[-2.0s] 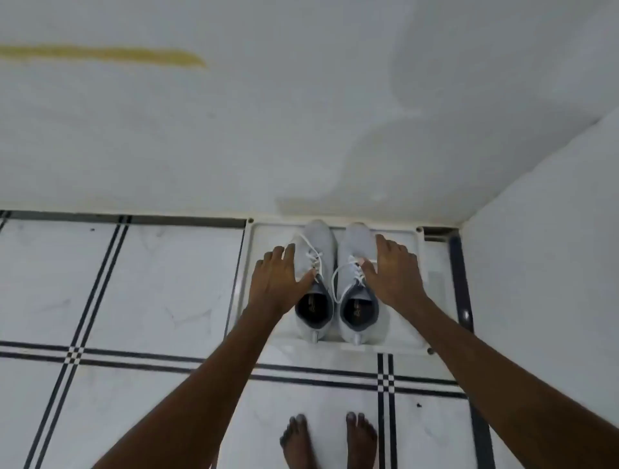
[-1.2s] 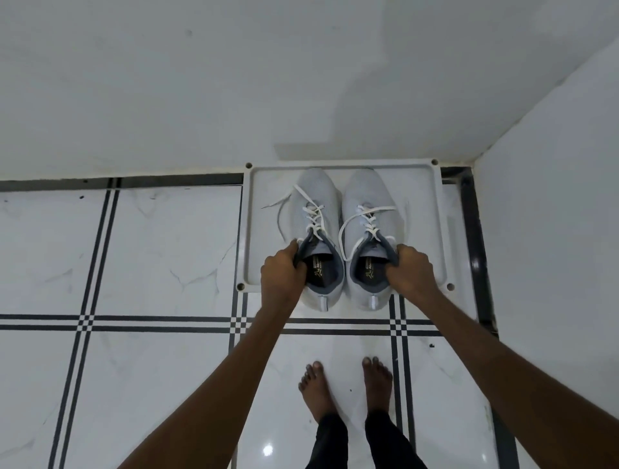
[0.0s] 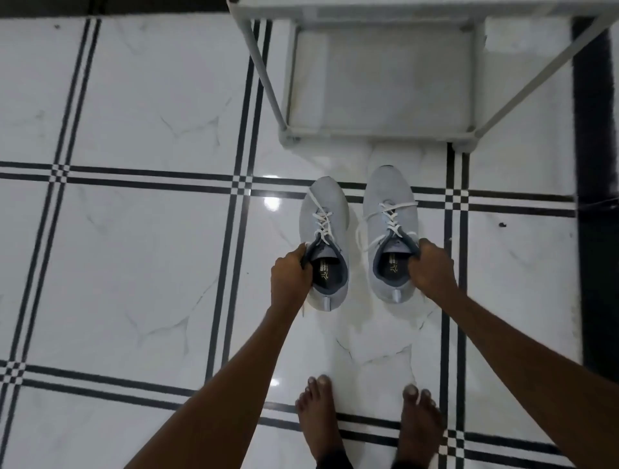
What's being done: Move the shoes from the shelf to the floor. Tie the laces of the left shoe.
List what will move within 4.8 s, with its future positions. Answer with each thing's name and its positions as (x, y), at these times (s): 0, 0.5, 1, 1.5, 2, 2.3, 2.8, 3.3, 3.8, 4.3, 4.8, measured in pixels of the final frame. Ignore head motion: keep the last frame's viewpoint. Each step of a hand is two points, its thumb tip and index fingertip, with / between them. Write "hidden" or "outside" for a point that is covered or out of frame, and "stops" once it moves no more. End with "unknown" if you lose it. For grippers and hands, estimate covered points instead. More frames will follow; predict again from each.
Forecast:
grey sneaker with white laces: (325, 242) (299, 232) (293, 230) (288, 233) (289, 230) (294, 229) (295, 229) (292, 236) (284, 238) stops
left hand: (302, 263)/(309, 244) (282, 255)/(286, 243) (280, 229)/(276, 239) (266, 231)/(266, 236) (269, 210)/(258, 228) (287, 222)/(286, 226) (271, 201)/(281, 202) (263, 218)/(276, 222) (288, 210)/(294, 212) (273, 213)/(273, 211) (267, 212)/(266, 217)
right hand: (418, 259)/(417, 258) (386, 240)/(401, 226) (300, 212)/(300, 216) (293, 207)/(288, 203) (286, 207)/(277, 204) (283, 209)/(275, 188) (315, 213)/(310, 213) (322, 211)/(314, 212) (292, 190)/(286, 192) (295, 217)/(288, 220) (291, 200)/(288, 202)

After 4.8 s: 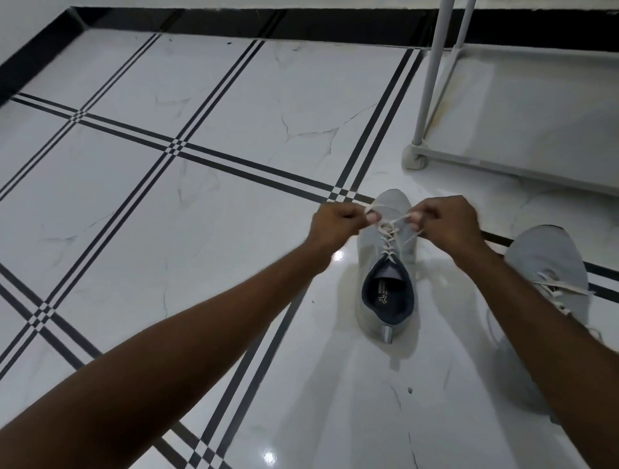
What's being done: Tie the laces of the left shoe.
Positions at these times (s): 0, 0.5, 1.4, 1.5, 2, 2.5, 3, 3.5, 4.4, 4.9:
left hand: (378, 219)/(372, 227) (365, 250)/(356, 236) (371, 258)/(373, 256) (368, 256)/(373, 256) (343, 263)/(353, 267) (345, 278)/(348, 282) (382, 231)/(383, 232) (381, 244)/(386, 237) (391, 253)/(393, 255) (388, 251)/(387, 251)
right hand: (411, 218)/(406, 219) (443, 220)/(436, 221) (411, 257)/(409, 256) (415, 255)/(409, 254) (431, 271)/(423, 270) (451, 273)/(439, 275) (408, 244)/(404, 247) (401, 250)/(389, 238) (396, 262)/(395, 254) (399, 258)/(384, 252)

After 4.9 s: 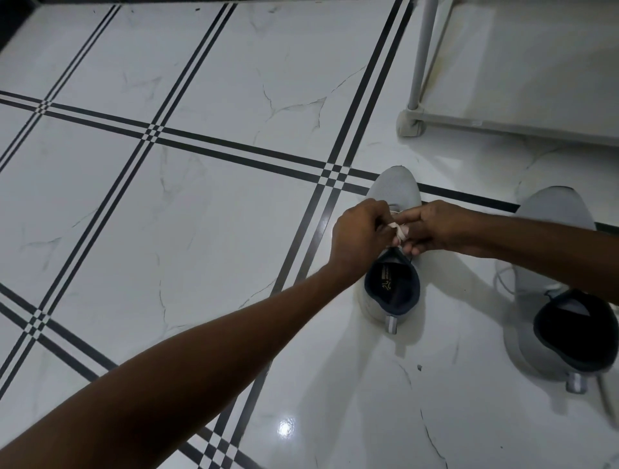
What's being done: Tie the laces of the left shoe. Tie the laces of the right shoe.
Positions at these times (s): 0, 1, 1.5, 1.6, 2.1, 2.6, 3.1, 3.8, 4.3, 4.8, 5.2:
grey sneaker with white laces: (559, 286) (559, 286) (559, 286) (559, 286) (559, 286) (559, 286) (559, 286) (568, 285) (566, 292) (564, 296) (584, 300)
left hand: (389, 229)/(387, 229) (367, 250)/(365, 254) (343, 252)/(352, 266) (342, 255)/(350, 270) (331, 263)/(338, 277) (357, 256)/(356, 264) (350, 252)/(343, 246) (559, 287)/(538, 266) (511, 281)/(511, 280) (512, 255)/(484, 284) (592, 232)/(598, 246)
right hand: (399, 235)/(384, 231) (423, 230)/(416, 230) (459, 238)/(436, 244) (455, 238)/(435, 244) (442, 244)/(429, 251) (429, 247)/(436, 259) (436, 240)/(438, 241) (601, 294)/(604, 298) outside outside/(616, 328) outside

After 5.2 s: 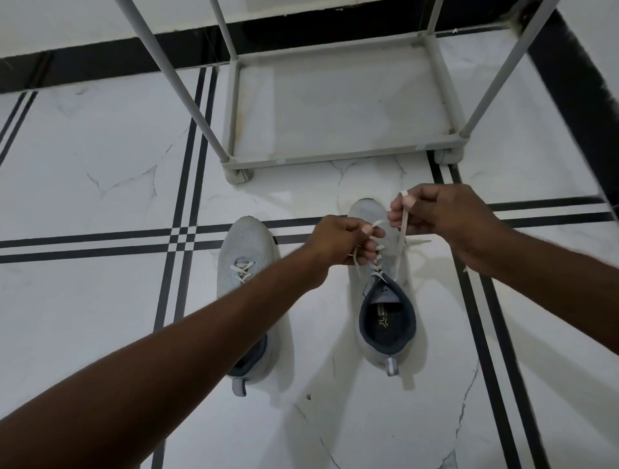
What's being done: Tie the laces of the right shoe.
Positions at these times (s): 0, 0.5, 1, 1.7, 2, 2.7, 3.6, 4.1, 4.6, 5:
grey sneaker with white laces: (381, 284) (380, 283) (380, 283) (383, 278) (383, 277) (381, 284) (359, 283) stops
left hand: (367, 229)/(378, 237) (374, 222)/(375, 241) (360, 228)/(363, 226) (377, 259)/(380, 229) (372, 263)/(369, 256) (308, 296)/(316, 294) (343, 285)/(347, 282) (326, 295)/(332, 294) (317, 274)/(324, 273) (341, 246)/(351, 251)
right hand: (404, 200)/(393, 208) (386, 230)/(377, 233) (368, 237)/(358, 245) (419, 214)/(420, 226) (416, 252)/(401, 237) (417, 281)/(416, 284) (378, 274)/(373, 277) (392, 283)/(390, 289) (386, 281)/(379, 282) (362, 259)/(360, 257)

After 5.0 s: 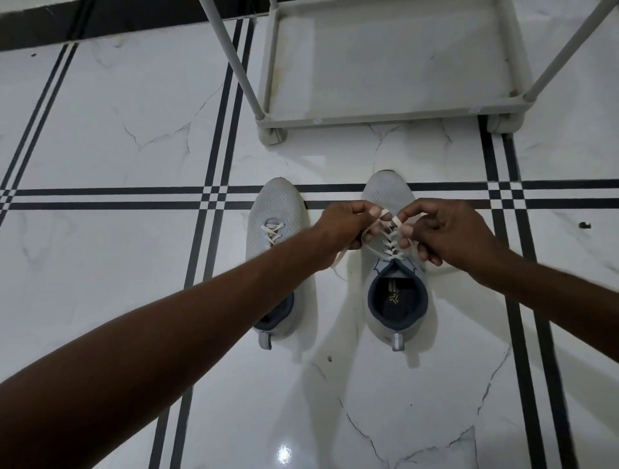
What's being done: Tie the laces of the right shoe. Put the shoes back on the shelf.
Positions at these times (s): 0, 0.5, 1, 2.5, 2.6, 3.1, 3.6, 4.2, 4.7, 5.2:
grey sneaker with white laces: (275, 255) (275, 255) (275, 255) (275, 255) (275, 255) (275, 255) (275, 255) (275, 255) (275, 255) (293, 252)
grey sneaker with white laces: (394, 257) (393, 258) (394, 256) (394, 263) (394, 263) (396, 265) (396, 267) (389, 263) (388, 264) (354, 250)
left hand: (377, 212)/(386, 220) (389, 237)/(395, 239) (394, 232)/(398, 241) (374, 270)/(359, 267) (376, 271)/(356, 275) (388, 282)/(381, 273) (385, 271)/(381, 271) (366, 273)/(362, 276) (271, 282)/(245, 247) (282, 289)/(274, 279)
right hand: (399, 227)/(397, 224) (402, 233)/(390, 220) (398, 245)/(399, 230) (416, 240)/(403, 243) (412, 243)/(405, 242) (404, 260)/(398, 254) (407, 256)/(399, 259) (403, 254)/(400, 260) (396, 291)/(420, 290) (368, 278)/(376, 264)

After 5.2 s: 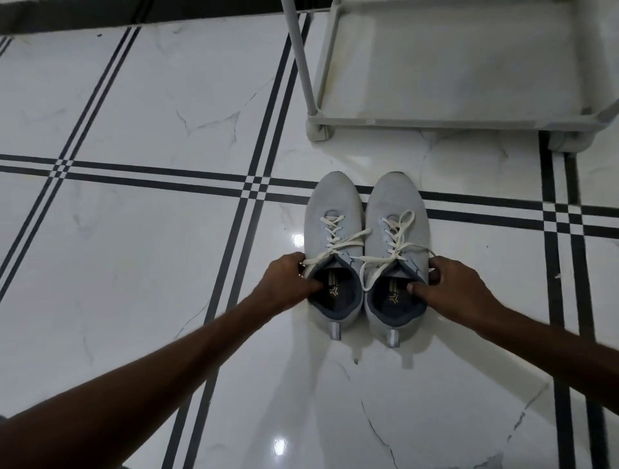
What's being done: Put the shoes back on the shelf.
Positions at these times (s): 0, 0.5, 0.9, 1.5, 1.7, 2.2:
grey sneaker with white laces: (334, 250) (250, 88) hidden hidden hidden outside
grey sneaker with white laces: (396, 255) (408, 114) hidden hidden hidden outside
left hand: (318, 285)/(310, 274) (238, 198)/(235, 193) unknown
right hand: (407, 286)/(416, 272) (453, 177)/(448, 161) unknown

